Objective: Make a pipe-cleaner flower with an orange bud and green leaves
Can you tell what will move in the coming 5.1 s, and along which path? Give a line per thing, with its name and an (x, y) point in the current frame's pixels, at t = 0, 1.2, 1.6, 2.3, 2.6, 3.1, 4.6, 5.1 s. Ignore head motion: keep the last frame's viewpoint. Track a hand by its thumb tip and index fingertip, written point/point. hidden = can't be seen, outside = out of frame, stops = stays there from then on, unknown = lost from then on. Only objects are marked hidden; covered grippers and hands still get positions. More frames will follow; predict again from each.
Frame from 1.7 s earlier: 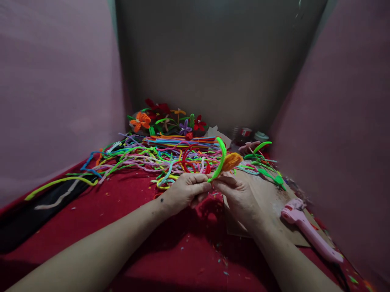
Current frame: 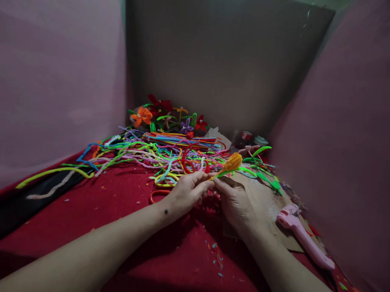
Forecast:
pipe-cleaner flower with orange bud and green leaf: (225, 170) (223, 168) (221, 166) (222, 169) (221, 170) (220, 169) (217, 163) (215, 163)
left hand: (214, 184)/(213, 188) (214, 185)/(210, 195) (214, 181)/(208, 192) (215, 185)/(212, 195) (215, 188)/(209, 195) (213, 186)/(208, 197) (208, 180)/(207, 180) (205, 178)/(202, 188)
right hand: (214, 180)/(210, 175) (215, 181)/(209, 177) (215, 180)/(206, 180) (214, 182)/(209, 177) (214, 181)/(208, 177) (213, 182)/(206, 178) (209, 173)/(207, 177) (207, 174)/(204, 184)

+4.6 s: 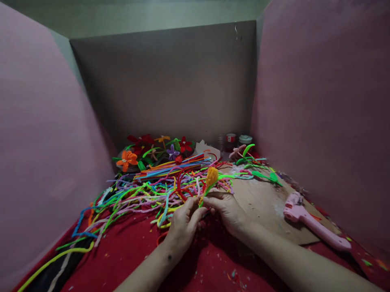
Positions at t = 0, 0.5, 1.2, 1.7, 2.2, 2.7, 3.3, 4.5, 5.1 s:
pipe-cleaner flower with orange bud and green leaf: (209, 186) (207, 187) (207, 189) (207, 188) (192, 202) (194, 205) (204, 190) stops
left hand: (206, 207)/(207, 205) (203, 205)/(204, 216) (200, 207)/(203, 214) (200, 206)/(197, 204) (195, 208)/(196, 201) (199, 214)/(203, 202) (201, 205)/(194, 197) (201, 210)/(200, 213) (203, 206)/(204, 214)
right hand: (204, 199)/(205, 204) (202, 203)/(203, 213) (202, 203)/(204, 214) (204, 203)/(205, 216) (196, 224)/(202, 237) (200, 219)/(210, 228) (204, 204)/(208, 216) (206, 206)/(212, 219) (203, 206)/(201, 219)

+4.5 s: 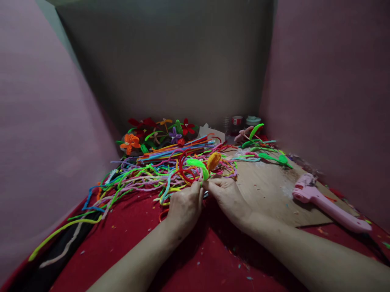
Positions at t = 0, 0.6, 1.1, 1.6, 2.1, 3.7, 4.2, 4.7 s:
right hand: (207, 183)/(212, 197) (203, 183)/(201, 195) (201, 186)/(204, 189) (201, 183)/(203, 182) (201, 184)/(198, 184) (202, 180)/(194, 185) (199, 183)/(198, 191) (202, 182)/(198, 190)

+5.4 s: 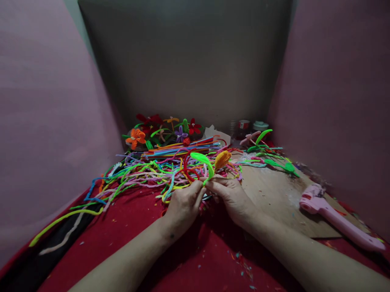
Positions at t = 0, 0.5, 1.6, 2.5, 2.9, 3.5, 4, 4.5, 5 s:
right hand: (208, 182)/(209, 193) (209, 183)/(207, 194) (209, 187)/(210, 193) (205, 183)/(197, 181) (208, 182)/(201, 190) (206, 182)/(197, 188) (209, 181)/(201, 181) (208, 185)/(198, 188) (207, 185)/(205, 193)

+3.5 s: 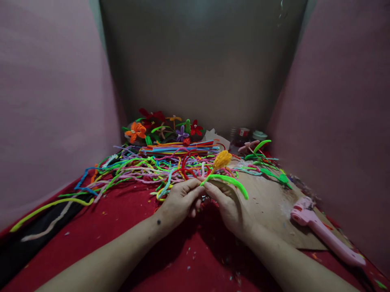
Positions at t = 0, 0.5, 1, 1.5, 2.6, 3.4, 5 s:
left hand: (205, 187)/(207, 195) (209, 189)/(208, 200) (206, 186)/(208, 196) (204, 188)/(202, 197) (201, 193)/(201, 198) (203, 188)/(204, 198) (206, 189)/(208, 199)
right hand: (205, 183)/(195, 189) (207, 183)/(199, 182) (206, 186)/(196, 188) (205, 187)/(202, 194) (204, 186)/(202, 192) (205, 186)/(207, 198) (205, 186)/(201, 188)

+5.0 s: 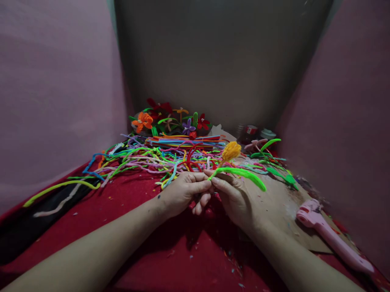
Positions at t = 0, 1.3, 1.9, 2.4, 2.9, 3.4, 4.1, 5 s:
left hand: (213, 182)/(214, 192) (214, 182)/(214, 191) (210, 181)/(210, 193) (212, 180)/(212, 190) (211, 181)/(212, 191) (213, 188)/(211, 185) (213, 181)/(213, 192) (212, 176)/(209, 181)
right hand: (212, 178)/(207, 181) (213, 178)/(208, 179) (212, 178)/(208, 188) (211, 179)/(205, 174) (212, 179)/(206, 173) (212, 178)/(208, 177) (211, 179)/(208, 187) (217, 176)/(210, 173)

